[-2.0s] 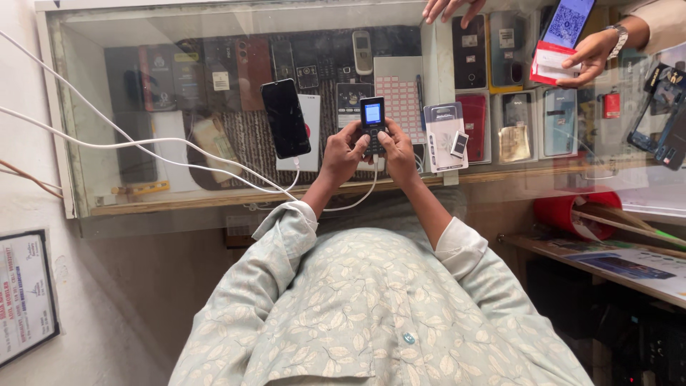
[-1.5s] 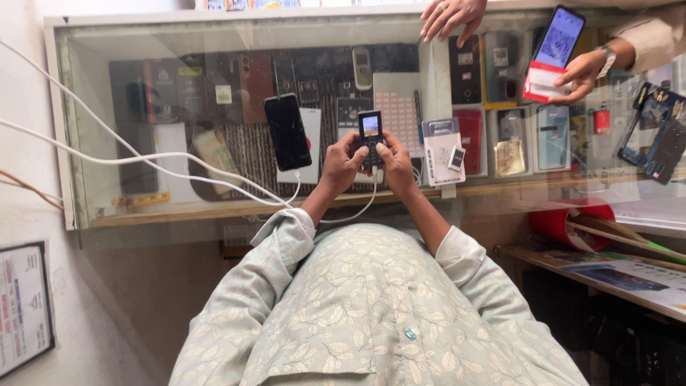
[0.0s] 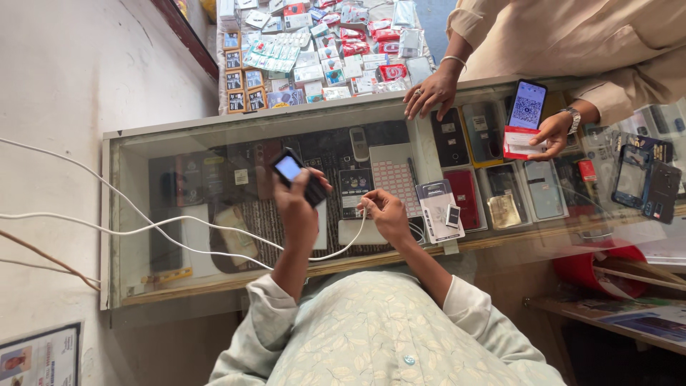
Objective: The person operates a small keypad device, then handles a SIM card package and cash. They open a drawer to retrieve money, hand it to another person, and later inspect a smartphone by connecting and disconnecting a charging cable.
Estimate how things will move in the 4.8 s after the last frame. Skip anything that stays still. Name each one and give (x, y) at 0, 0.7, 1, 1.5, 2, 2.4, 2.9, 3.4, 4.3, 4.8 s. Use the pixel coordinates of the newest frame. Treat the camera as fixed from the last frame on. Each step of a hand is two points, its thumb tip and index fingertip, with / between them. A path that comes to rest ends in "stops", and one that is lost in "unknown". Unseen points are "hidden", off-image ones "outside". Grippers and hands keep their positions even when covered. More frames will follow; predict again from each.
black keypad phone: (299, 178) (406, 200) (468, 171) (503, 157) (524, 142) (520, 115) hidden hidden hidden hidden
white charging cable: (220, 227) (233, 238) stops
blister card package: (439, 211) (439, 211) (439, 211) (439, 211) (439, 211) (439, 211) (439, 211) (439, 211) (442, 208) (455, 230)
small black and white battery: (452, 216) (452, 216) (452, 216) (452, 216) (452, 216) (452, 216) (452, 216) (449, 213) (463, 197) (472, 187)
left hand: (304, 171)/(301, 168) (393, 207)/(400, 199) (395, 219)/(401, 213) (422, 206)/(425, 200) (458, 206)/(460, 200) (435, 201)/(437, 195) (419, 223)/(409, 212) (430, 221)/(420, 215) (425, 227)/(421, 194) (433, 243)/(437, 213)
right hand: (363, 198)/(361, 200) (408, 207)/(398, 201) (469, 181)/(460, 167) (507, 165)/(494, 152) (533, 149)/(515, 142) (542, 121)/(514, 126) (481, 225)/(496, 193) (461, 222)/(478, 201) (450, 203)/(449, 197) (457, 189)/(453, 181)

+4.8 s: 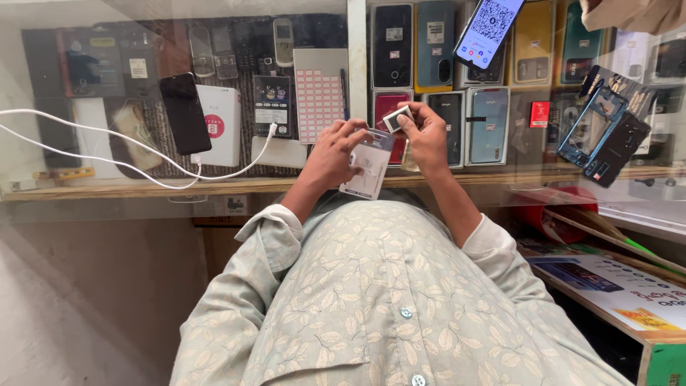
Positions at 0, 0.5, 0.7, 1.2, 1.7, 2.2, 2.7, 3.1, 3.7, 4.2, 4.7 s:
blister card package: (368, 165) (372, 166) (376, 151) (404, 128) (407, 118) (415, 146) (403, 154) (392, 167) stops
small black and white battery: (398, 119) (383, 131) (385, 124) hidden hidden hidden hidden hidden hidden hidden hidden
left hand: (362, 173)/(369, 141) (367, 180)/(372, 151) (369, 162)/(372, 137) (399, 141)/(399, 119) (392, 137)/(423, 122) (389, 158)/(420, 127) (382, 168)/(412, 123) (375, 179)/(404, 135) (379, 176)/(397, 122) (382, 178)/(391, 126) (361, 140)/(368, 115)
right hand: (399, 116)/(397, 105) (385, 129)/(392, 114) (385, 118)/(390, 109) (439, 75)/(437, 75) (450, 100)/(452, 85) (436, 115)/(451, 90) (420, 127)/(421, 126) (402, 148)/(400, 152) (405, 140)/(398, 134) (401, 142)/(400, 128) (385, 159)/(386, 138)

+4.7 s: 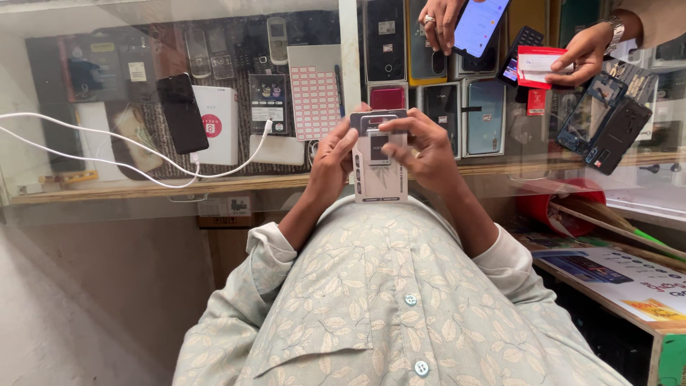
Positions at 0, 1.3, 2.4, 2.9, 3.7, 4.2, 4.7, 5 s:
blister card package: (381, 157) (349, 133) (306, 196) (328, 141) (283, 168) hidden hidden hidden
folded yellowish banknote: hidden (410, 145) (365, 203) (380, 111) (253, 235) (268, 190) (260, 173) (261, 180)
wooden cash drawer: hidden hidden hidden hidden hidden (232, 165) (235, 167) (240, 182)
left hand: (356, 134)/(363, 110) (330, 121)/(325, 108) (289, 202)/(278, 186) outside (221, 309)/(222, 295) (242, 188)/(248, 188) (221, 159)/(237, 150) (239, 184)/(245, 176)
right hand: (381, 152)/(382, 132) (411, 153)/(423, 132) (349, 172)/(354, 175) (387, 95)/(366, 100) (261, 227)/(261, 217) (273, 184)/(280, 189) (266, 168)/(269, 168) (271, 176)/(271, 173)

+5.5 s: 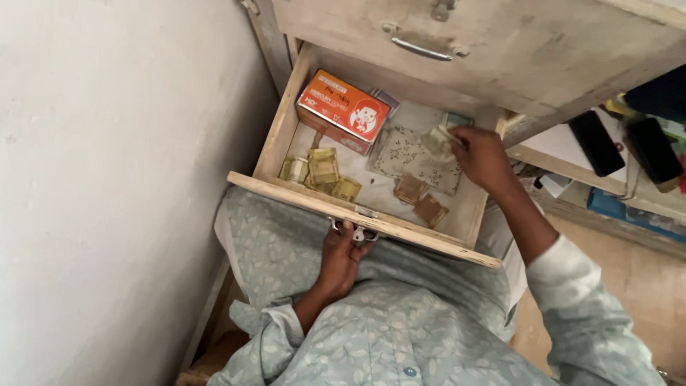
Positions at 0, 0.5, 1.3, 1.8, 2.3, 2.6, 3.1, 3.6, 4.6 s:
folded yellowish banknote: (439, 140) (389, 99) (338, 91) (338, 91) hidden hidden hidden hidden hidden
wooden cash drawer: (370, 188) (369, 190) (367, 196) (369, 192) (370, 134) (387, 105) (416, 61) hidden hidden
bunch of purple banknotes: (386, 102) (380, 107) (371, 114) (398, 126) (486, 142) (482, 146) (439, 154) hidden hidden
left hand: (345, 223)/(355, 220) (343, 232)/(351, 223) (345, 234)/(350, 227) (346, 233)/(355, 228) (371, 145)/(376, 145) (387, 84)/(394, 99) (377, 142)/(418, 146) unknown
right hand: (452, 144)/(451, 134) (406, 98)/(401, 87) (370, 107)/(353, 97) (415, 131)/(403, 119) (502, 144)/(514, 134) (501, 144)/(521, 142) (489, 182)/(491, 159) unknown

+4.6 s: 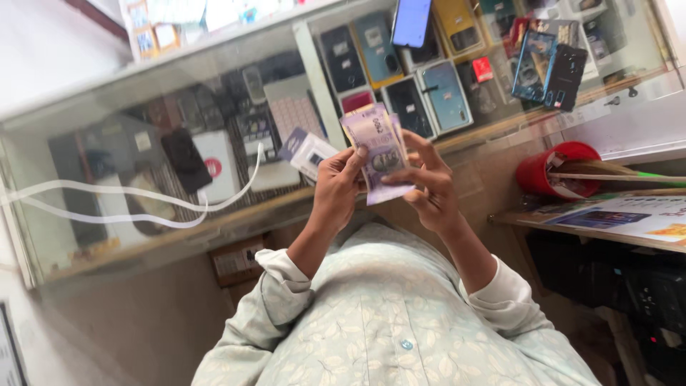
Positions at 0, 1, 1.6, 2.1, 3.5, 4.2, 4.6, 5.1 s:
bunch of purple banknotes: (378, 152) outside outside outside outside outside outside outside
left hand: (363, 152)/(377, 155) (408, 102)/(415, 101) (376, 136)/(378, 138) (379, 140)/(378, 143) (380, 139)/(380, 141) stops
right hand: (404, 185)/(388, 176) (461, 74)/(456, 72) (486, 9)/(479, 8) (482, 14)/(475, 11) outside (465, 37)/(460, 36) (467, 33)/(461, 33) (465, 25)/(457, 27)

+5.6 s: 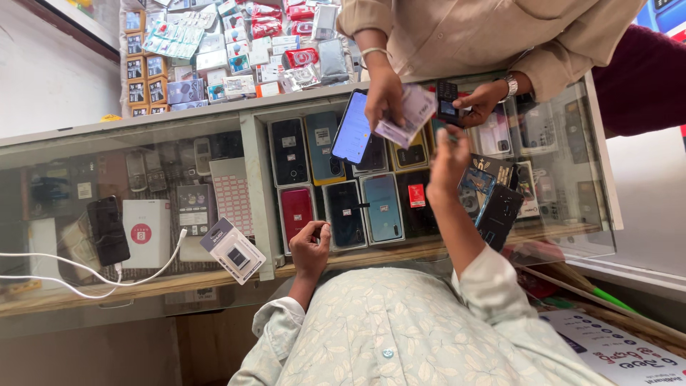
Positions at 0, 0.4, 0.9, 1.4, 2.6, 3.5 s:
blister card package: (233, 251) (233, 251) (233, 251) (233, 251) (236, 244) (285, 309)
left hand: (326, 223)/(327, 224) (325, 210)/(329, 211) (337, 214)/(331, 172) (259, 219)/(233, 200) (278, 254)/(244, 238) (304, 305)/(283, 301)
right hand: (443, 129)/(441, 130) (411, 106)/(404, 100) (344, 193)/(308, 200) (421, 116)/(356, 96) (308, 249)/(307, 238) (300, 282)/(300, 278)

